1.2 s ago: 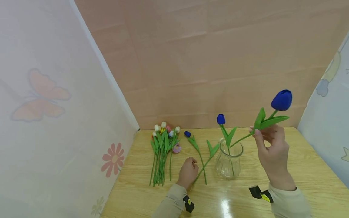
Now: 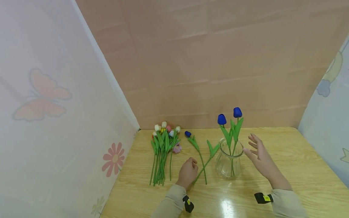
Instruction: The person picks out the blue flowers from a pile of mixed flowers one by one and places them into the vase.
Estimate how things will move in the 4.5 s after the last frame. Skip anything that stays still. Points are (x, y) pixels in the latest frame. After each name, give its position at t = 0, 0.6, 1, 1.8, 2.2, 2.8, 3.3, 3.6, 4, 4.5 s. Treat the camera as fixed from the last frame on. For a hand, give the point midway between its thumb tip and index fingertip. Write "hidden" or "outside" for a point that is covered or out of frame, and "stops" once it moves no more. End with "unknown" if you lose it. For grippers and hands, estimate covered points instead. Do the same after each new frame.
white tulip: (211, 157) (211, 157) (211, 157) (211, 157) (210, 156) (197, 138) (173, 132) (168, 137) (167, 143) (170, 147)
left hand: (199, 166) (199, 167) (200, 168) (204, 175) (201, 172) (193, 154) (173, 149) (169, 152) (169, 157) (171, 160)
right hand: (252, 142) (244, 164) (241, 169) stops

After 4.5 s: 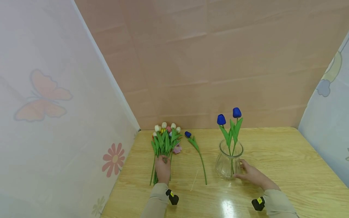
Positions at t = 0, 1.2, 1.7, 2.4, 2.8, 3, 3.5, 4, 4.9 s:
blue tulip: (199, 153) (199, 153) (199, 153) (200, 154) (198, 154) (198, 154) (202, 138) (191, 142) (197, 145)
left hand: (170, 160) (201, 165) (206, 169) (207, 175) (204, 172) (205, 170) (204, 159) (203, 157) (206, 161)

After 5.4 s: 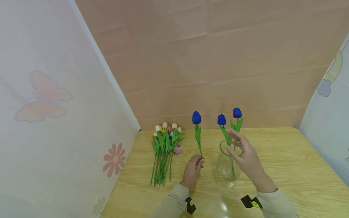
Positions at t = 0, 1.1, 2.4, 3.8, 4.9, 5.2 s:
blue tulip: (200, 146) (204, 151) (249, 132) (241, 143) stops
left hand: (208, 163) (211, 166) (208, 171) stops
right hand: (232, 139) (205, 154) (254, 131) (246, 146) (252, 147) (243, 160)

